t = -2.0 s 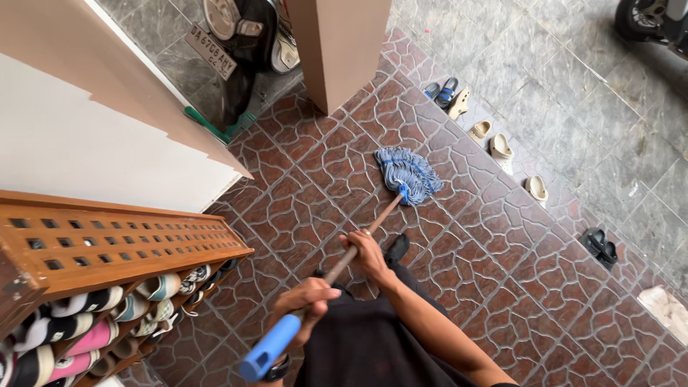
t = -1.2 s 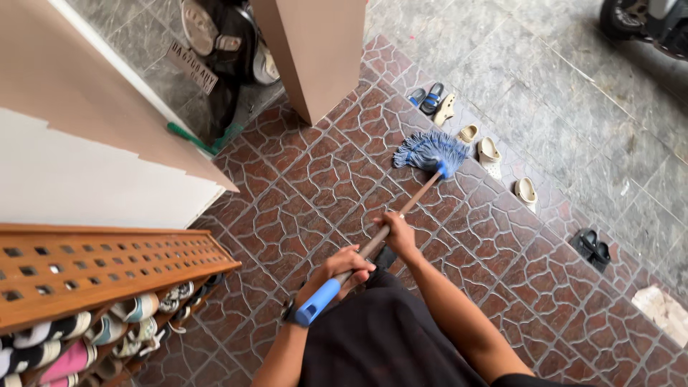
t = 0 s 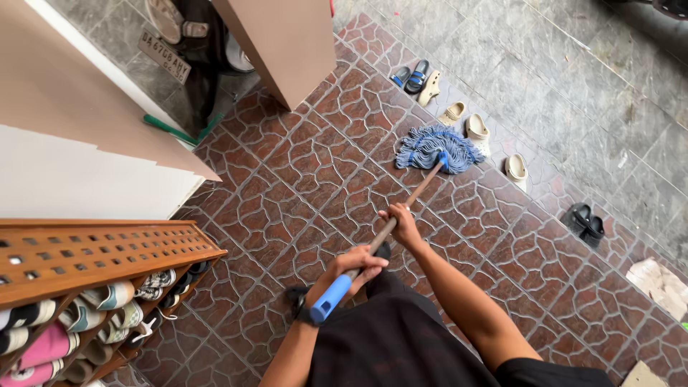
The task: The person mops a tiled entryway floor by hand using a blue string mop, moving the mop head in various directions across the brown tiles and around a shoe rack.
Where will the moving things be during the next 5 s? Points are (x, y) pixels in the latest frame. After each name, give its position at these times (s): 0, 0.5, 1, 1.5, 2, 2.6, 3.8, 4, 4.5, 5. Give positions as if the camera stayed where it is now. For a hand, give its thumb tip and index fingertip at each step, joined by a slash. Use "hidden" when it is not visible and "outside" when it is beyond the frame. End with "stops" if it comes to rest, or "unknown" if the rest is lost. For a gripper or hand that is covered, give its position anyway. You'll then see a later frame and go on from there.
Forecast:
blue string mop: (409, 202) (338, 260) (248, 349) (313, 297) (261, 336) (258, 341) (178, 350) (197, 313) (234, 208) (169, 255)
left hand: (379, 272)/(382, 263) (289, 355)/(295, 347) outside outside outside outside outside outside (171, 287)/(175, 277) (85, 363)/(77, 347)
right hand: (380, 214)/(391, 218) (317, 268)/(330, 272) (235, 365)/(247, 362) (309, 306)/(316, 304) (254, 358)/(251, 353) (256, 360)/(251, 354) (201, 366)/(196, 361) (223, 334)/(218, 331) (253, 229)/(251, 227) (195, 280)/(195, 273)

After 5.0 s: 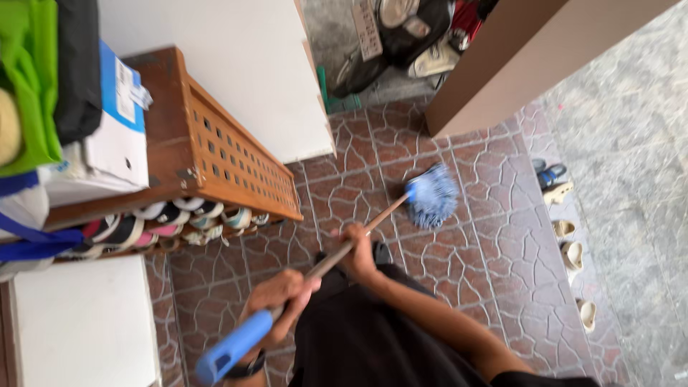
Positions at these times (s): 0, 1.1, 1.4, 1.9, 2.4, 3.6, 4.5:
blue string mop: (369, 227) (425, 194) (375, 210) (299, 245) (341, 245) (321, 340) outside
left hand: (307, 293)/(317, 279) (388, 249)/(396, 241) (310, 279)/(318, 271) (235, 344)/(240, 336) (267, 322)/(273, 318) outside outside
right hand: (337, 245)/(344, 241) (400, 210)/(405, 210) (351, 236)/(353, 231) (278, 268)/(289, 265) (328, 254)/(334, 256) (301, 334)/(311, 339) outside

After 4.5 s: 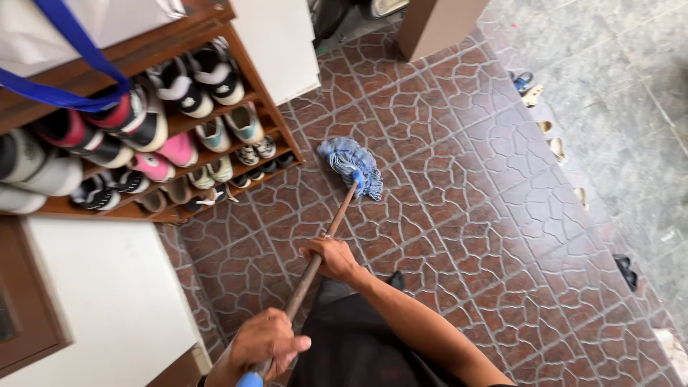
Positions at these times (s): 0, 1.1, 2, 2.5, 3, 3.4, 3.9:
blue string mop: (330, 232) (353, 298) (390, 335) (433, 380) outside outside outside
left hand: (300, 340)/(307, 337) outside outside outside outside outside outside
right hand: (304, 255)/(310, 255) (318, 315)/(329, 314) (351, 339)/(364, 341) outside outside outside outside

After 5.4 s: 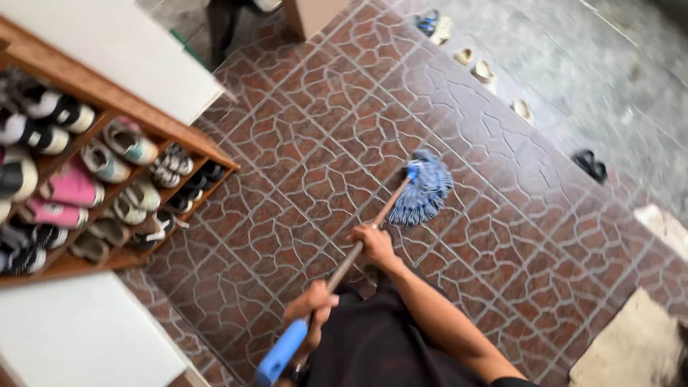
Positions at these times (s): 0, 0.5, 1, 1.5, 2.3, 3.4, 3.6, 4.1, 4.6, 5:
blue string mop: (376, 223) (373, 164) (346, 171) (343, 150) (265, 168) (238, 78) (243, 81) (282, 65) (199, 63) (240, 37)
left hand: (329, 302)/(336, 299) (335, 222)/(340, 216) (298, 234)/(302, 219) (288, 202)/(291, 195) (191, 227)/(191, 213) (167, 95)/(163, 72) (185, 121)/(178, 105) (203, 92)/(209, 89) (91, 75)/(101, 69) (160, 55)/(171, 53)
right hand: (350, 241)/(356, 235) (356, 205)/(352, 195) (316, 217)/(329, 216) (333, 196)/(336, 194) (265, 219)/(272, 214) (234, 141)/(244, 136) (234, 138)/(246, 138) (288, 117)/(287, 115) (217, 132)/(212, 132) (265, 104)/(262, 105)

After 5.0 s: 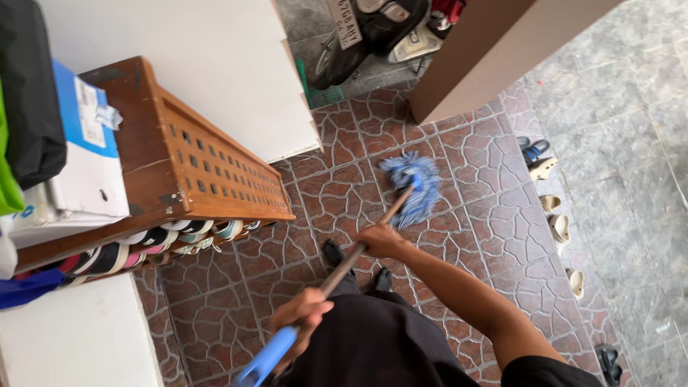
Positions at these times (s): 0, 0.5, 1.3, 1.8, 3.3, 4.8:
blue string mop: (383, 221) (356, 221) (390, 225) (406, 289) (449, 385) outside
left hand: (317, 321)/(327, 309) (283, 314)/(294, 305) (347, 311)/(348, 306) outside outside outside
right hand: (362, 251)/(359, 250) (328, 247)/(322, 244) (365, 236)/(371, 235) (355, 287)/(363, 290) (400, 347)/(404, 355) outside

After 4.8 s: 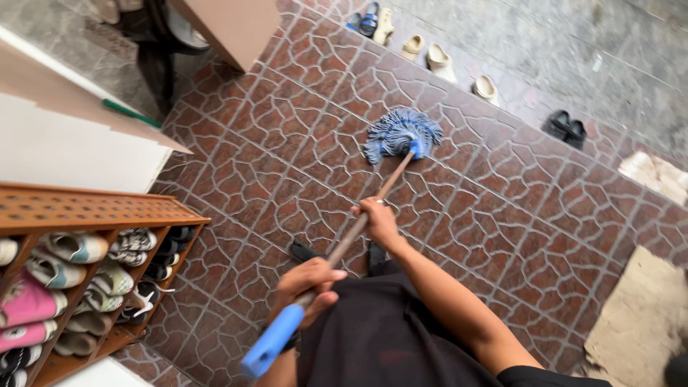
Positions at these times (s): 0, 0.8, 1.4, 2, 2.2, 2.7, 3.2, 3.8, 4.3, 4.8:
blue string mop: (381, 196) (422, 221) (418, 189) (461, 101) (444, 91) (367, 126) (381, 99) (291, 140) (313, 134) (312, 115)
left hand: (341, 296)/(345, 273) (394, 310)/(403, 299) (388, 232)/(401, 219) (447, 157)/(461, 146) (424, 146)/(437, 132) (337, 172)/(343, 153) (354, 155)/(355, 148) (210, 210)/(206, 192) (263, 204)/(264, 191) (275, 184)/(279, 175)
right hand: (356, 209)/(364, 210) (390, 224)/(396, 230) (383, 192)/(390, 202) (431, 127)/(439, 131) (410, 131)/(418, 130) (337, 181)/(346, 179) (375, 146)/(371, 141) (293, 196)/(292, 192) (321, 182)/(319, 181) (328, 158)/(326, 154)

